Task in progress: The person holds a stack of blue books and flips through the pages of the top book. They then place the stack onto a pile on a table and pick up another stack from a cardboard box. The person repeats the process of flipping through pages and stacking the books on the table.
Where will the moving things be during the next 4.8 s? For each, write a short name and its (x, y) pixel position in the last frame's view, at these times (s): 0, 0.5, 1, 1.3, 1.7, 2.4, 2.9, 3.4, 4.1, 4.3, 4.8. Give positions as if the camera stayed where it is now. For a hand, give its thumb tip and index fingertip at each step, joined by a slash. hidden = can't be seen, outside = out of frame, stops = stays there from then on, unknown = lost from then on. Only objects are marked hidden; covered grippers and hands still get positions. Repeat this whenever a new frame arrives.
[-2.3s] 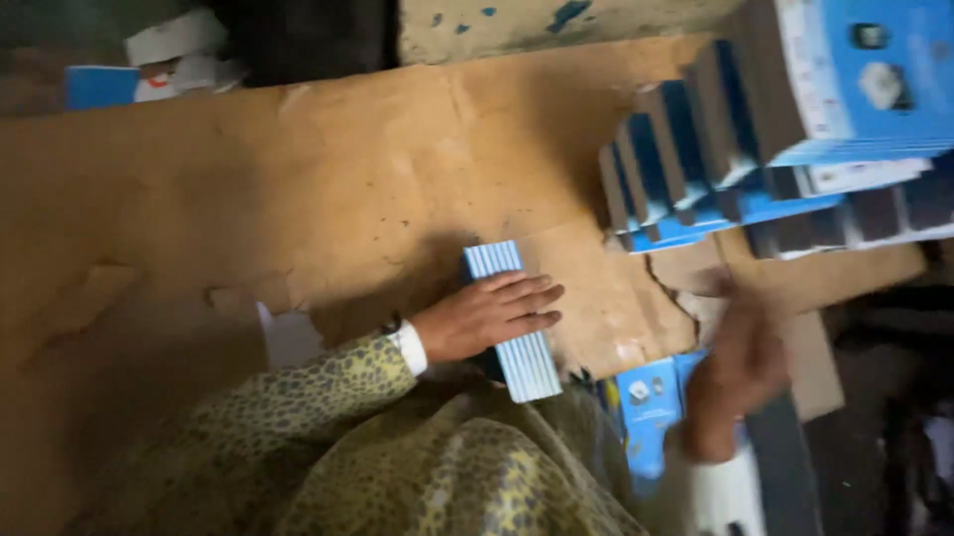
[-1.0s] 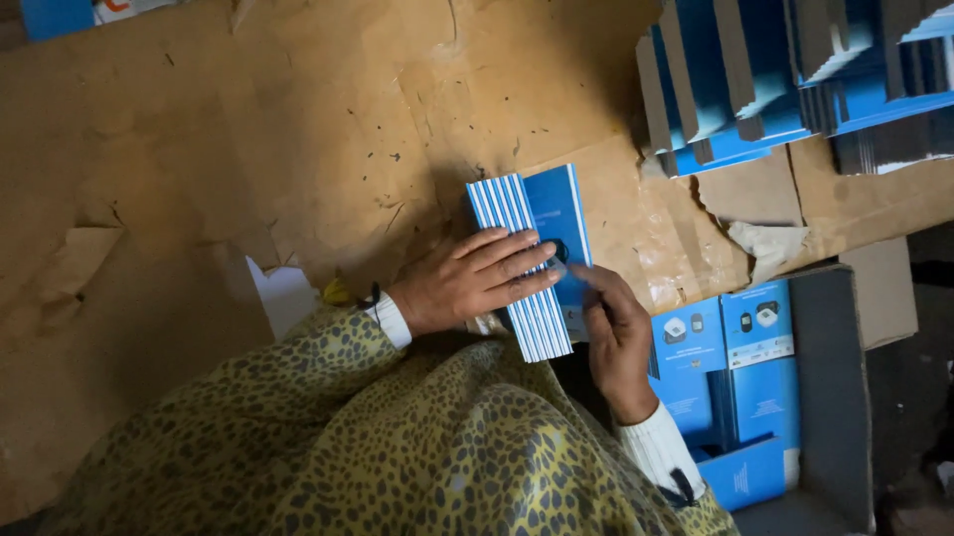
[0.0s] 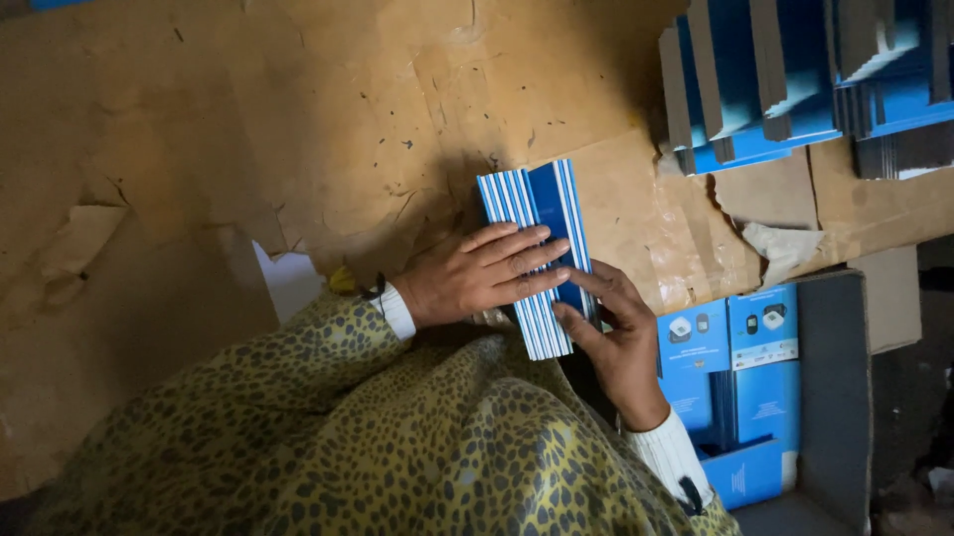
stack of blue booklets: (520, 265) (520, 266) (517, 266) (515, 266) (515, 267) (487, 280) (383, 302) (433, 315) (489, 280) (501, 285) (492, 290)
stack of blue booklets: (568, 238) (568, 237) (559, 240) (558, 242) (558, 242) (548, 235) (559, 135) (562, 123) stops
left hand: (533, 283)/(572, 271) (532, 279)/(573, 272) (530, 280)/(573, 272) (528, 278)/(571, 272) (527, 284)/(571, 274) (505, 287)/(511, 288) (402, 313)/(405, 309) (449, 335)/(458, 330) (473, 305)/(503, 296) (489, 316)/(508, 299) (471, 321)/(507, 298)
right hand: (556, 307)/(566, 266) (561, 302)/(568, 269) (545, 310)/(552, 282) (559, 306)/(560, 278) (547, 312)/(549, 291) (567, 269)/(617, 212) (596, 136)/(593, 126) (607, 208)/(601, 188) (714, 452)/(725, 447) (703, 407)/(699, 399) (731, 355)/(707, 356)

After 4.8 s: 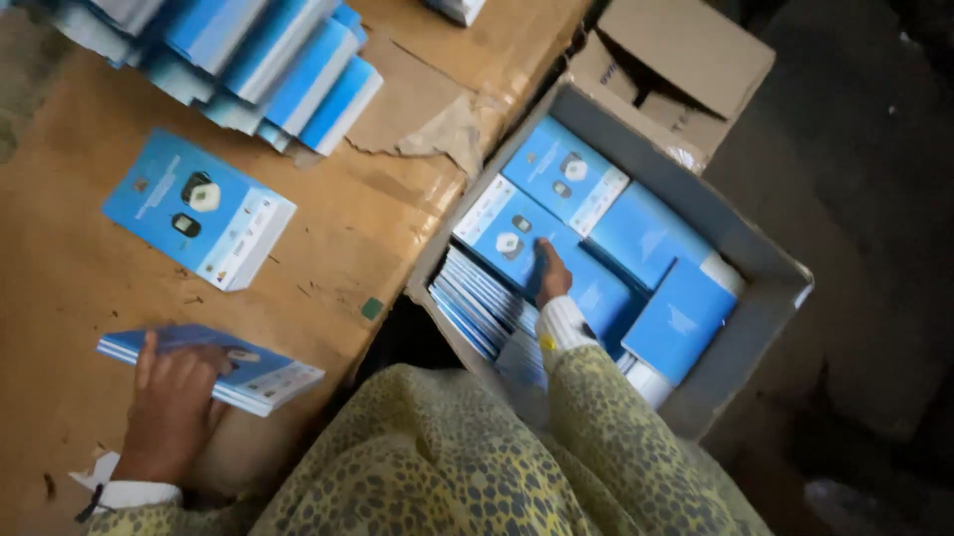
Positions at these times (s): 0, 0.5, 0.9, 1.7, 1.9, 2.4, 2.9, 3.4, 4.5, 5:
stack of blue booklets: (212, 368) (213, 366) (206, 365) (73, 465) (34, 466) (31, 451) (47, 452) (49, 443) (56, 440) (67, 438)
stack of blue booklets: (514, 235) (517, 239) (517, 245) (280, 326) (125, 333) (166, 348) (60, 412) (69, 399) (55, 401) (51, 402)
left hand: (222, 402)/(224, 365) (220, 394)/(224, 366) (201, 383)/(217, 379) (76, 464)/(103, 456) (62, 459)/(71, 452) (44, 447)/(56, 435) (74, 405)/(43, 389) (91, 409)/(47, 390) (96, 408)/(53, 391) (109, 403)/(60, 392)
right hand: (542, 239)/(545, 251) (543, 249)/(539, 246) (532, 267)/(530, 258) (320, 356)/(329, 314) (155, 370)/(191, 314) (236, 408)/(228, 345) (122, 406)/(140, 376) (143, 388)/(154, 366) (119, 389)/(108, 373) (104, 409)/(93, 392)

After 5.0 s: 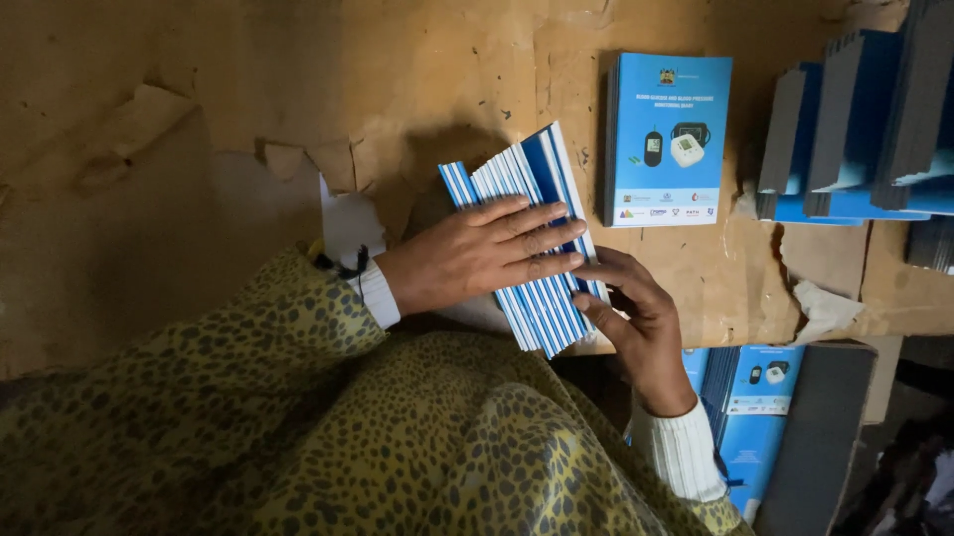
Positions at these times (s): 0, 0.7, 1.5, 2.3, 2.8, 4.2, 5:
stack of blue booklets: (543, 238) (546, 238) (560, 228) (559, 223) (568, 217) (693, 127) (682, 128)
left hand: (534, 262)/(586, 259) (530, 312)/(578, 260) (529, 262)/(580, 263) (528, 280)/(563, 277) (523, 275)/(539, 268) (536, 271)/(542, 262) (523, 274)/(547, 258)
right hand: (575, 296)/(574, 268) (568, 304)/(568, 271) (561, 308)/(566, 277) (561, 292)/(615, 217) (577, 248)/(625, 215) (678, 183)/(657, 192) (545, 303)/(552, 276)

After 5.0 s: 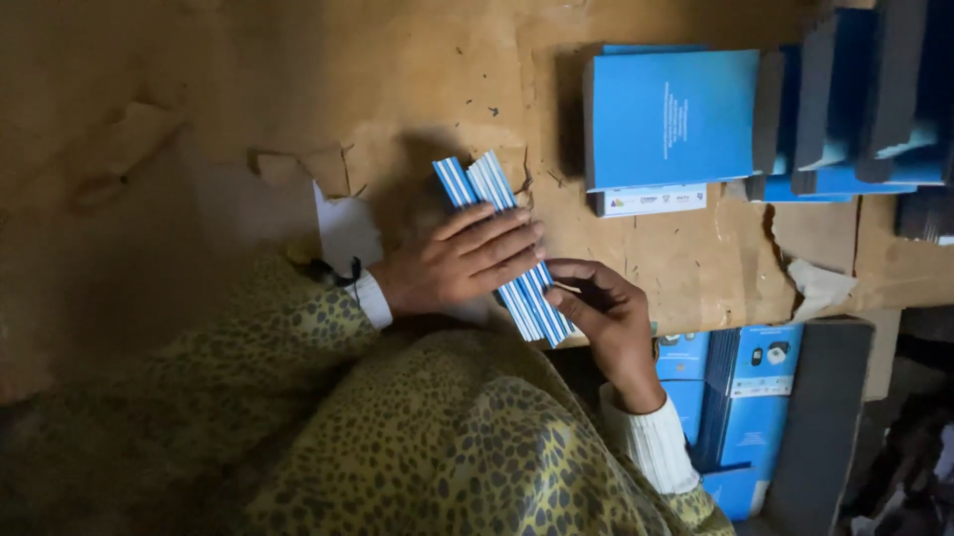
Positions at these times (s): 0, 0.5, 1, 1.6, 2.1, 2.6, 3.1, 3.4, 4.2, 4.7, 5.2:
left hand: (521, 269)/(544, 252) (516, 276)/(549, 250) (519, 274)/(555, 250) (513, 277)/(554, 252) (513, 274)/(551, 252) (513, 274)/(551, 252) (509, 279)/(544, 266) (503, 282)/(531, 272) (502, 283)/(526, 270) (493, 281)/(520, 278) (496, 280)/(514, 285)
right hand: (545, 297)/(550, 270) (581, 276)/(564, 259) (569, 277)/(551, 260) (545, 293)/(543, 260) (550, 289)/(534, 268) (533, 298)/(535, 270) (541, 295)/(538, 270) (544, 293)/(541, 271) (520, 308)/(525, 275) stops

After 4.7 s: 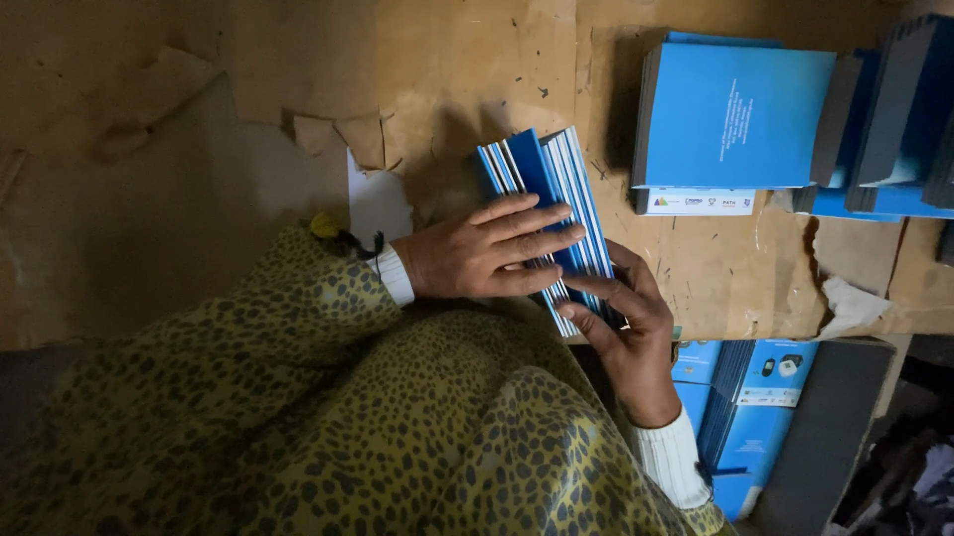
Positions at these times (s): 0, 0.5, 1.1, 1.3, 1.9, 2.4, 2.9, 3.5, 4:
stack of blue booklets: (526, 240) (527, 240) (528, 240) (527, 240) (524, 241) (502, 236) (430, 289) (382, 209) (382, 209)
stack of blue booklets: (577, 228) (578, 228) (579, 226) (578, 227) (579, 228) (556, 218) (576, 250) (652, 282) (629, 286)
left hand: (537, 274)/(565, 274) (541, 273)/(558, 281) (541, 271)/(554, 284) (544, 274)/(552, 283) (550, 281)/(544, 276) (532, 310)/(535, 293) (491, 343)/(509, 326) (580, 357)/(618, 221) (604, 309)/(598, 248)
right hand: (563, 303)/(567, 274) (561, 302)/(566, 276) (564, 297)/(567, 273) (565, 297)/(565, 272) (566, 299)/(569, 275) (544, 277)/(589, 228) (599, 276)/(630, 256) (624, 324)/(659, 288) (601, 296)/(649, 265)

